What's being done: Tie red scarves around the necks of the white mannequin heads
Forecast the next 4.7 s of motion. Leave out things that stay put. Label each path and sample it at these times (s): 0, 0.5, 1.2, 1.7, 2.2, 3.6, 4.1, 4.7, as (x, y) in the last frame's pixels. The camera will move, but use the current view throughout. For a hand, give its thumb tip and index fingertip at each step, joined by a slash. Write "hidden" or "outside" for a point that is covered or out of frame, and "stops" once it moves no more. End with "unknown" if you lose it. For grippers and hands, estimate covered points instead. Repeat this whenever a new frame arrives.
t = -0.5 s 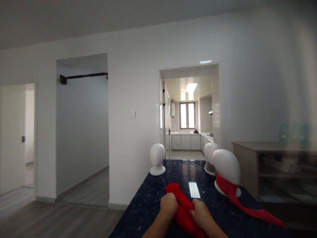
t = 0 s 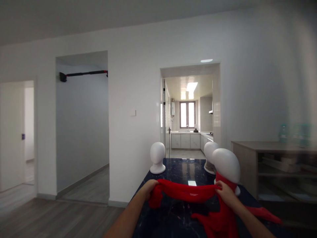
red scarf: (193, 194) (191, 202) (212, 200) (214, 197) (216, 195) (266, 196) (218, 175) (222, 189)
white mannequin head: (158, 157) (158, 157) (158, 157) (158, 156) (160, 155) (206, 190) stops
left hand: (163, 183)/(164, 186) (153, 209)/(154, 202) (160, 181)/(157, 177) (160, 168)/(154, 164) (162, 165)/(157, 163) unknown
right hand: (216, 187)/(215, 187) (224, 197)/(219, 192) (213, 180)/(220, 194) unknown

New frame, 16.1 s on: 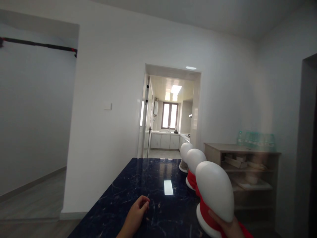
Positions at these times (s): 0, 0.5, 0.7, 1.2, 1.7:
red scarf: (234, 194) (212, 209) stops
white mannequin head: (237, 166) (216, 190) stops
left hand: (149, 202)/(149, 203) (149, 199)/(150, 206) (149, 200)/(150, 207) (123, 194)/(123, 192) (121, 197)/(122, 196)

